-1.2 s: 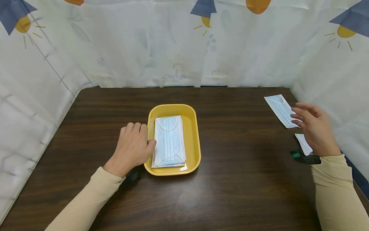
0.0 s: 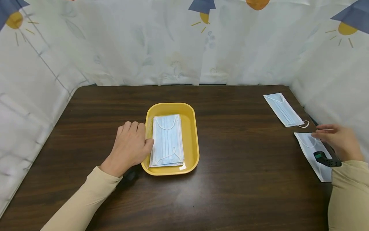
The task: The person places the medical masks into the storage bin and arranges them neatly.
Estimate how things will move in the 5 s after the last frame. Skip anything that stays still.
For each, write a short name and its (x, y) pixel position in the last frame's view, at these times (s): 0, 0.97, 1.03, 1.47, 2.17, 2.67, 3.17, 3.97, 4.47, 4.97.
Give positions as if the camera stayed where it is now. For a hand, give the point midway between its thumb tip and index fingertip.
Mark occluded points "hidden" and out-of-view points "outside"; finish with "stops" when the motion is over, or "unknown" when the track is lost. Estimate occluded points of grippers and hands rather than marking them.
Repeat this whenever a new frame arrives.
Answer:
light blue medical mask: (318, 155) (302, 143) (303, 143) (300, 142) (294, 140) (286, 133) (280, 128) (270, 120) (258, 118) (251, 113)

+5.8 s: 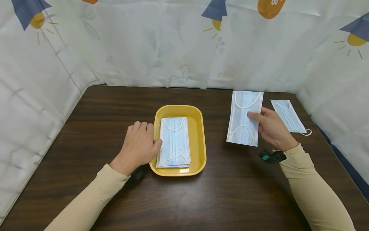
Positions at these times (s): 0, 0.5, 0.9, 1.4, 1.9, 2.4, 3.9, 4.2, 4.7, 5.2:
light blue medical mask: (245, 118) (233, 113) (221, 113) (204, 119) (191, 123) (179, 129) (175, 138) stops
right hand: (244, 110) (231, 104) (218, 104) (200, 110) (186, 114) (173, 119) (167, 127) (170, 126) (182, 121) (193, 119)

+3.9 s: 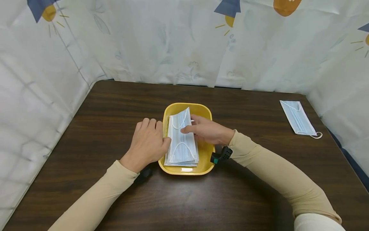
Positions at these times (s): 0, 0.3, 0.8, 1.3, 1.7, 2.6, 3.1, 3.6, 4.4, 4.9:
right hand: (175, 125) (178, 123) (190, 120) (202, 118) (217, 116) (266, 100) (289, 95) (303, 98) (302, 110) (304, 118)

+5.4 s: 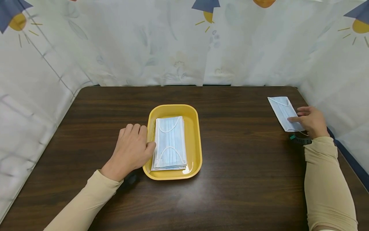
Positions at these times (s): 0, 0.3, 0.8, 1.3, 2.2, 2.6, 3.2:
light blue medical mask: (286, 114) (285, 114) (283, 117) (281, 118) (278, 116) (277, 116) (276, 113)
right hand: (292, 114) (293, 114) (291, 117) (287, 116) (283, 115) (281, 113) (279, 110)

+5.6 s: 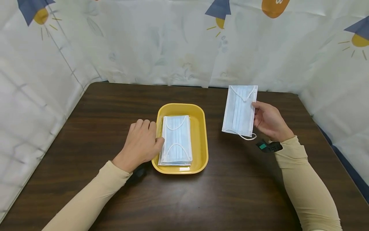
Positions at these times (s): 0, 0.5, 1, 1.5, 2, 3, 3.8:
light blue medical mask: hidden (228, 109) (210, 112) (197, 117) (189, 123) (181, 127) (177, 132)

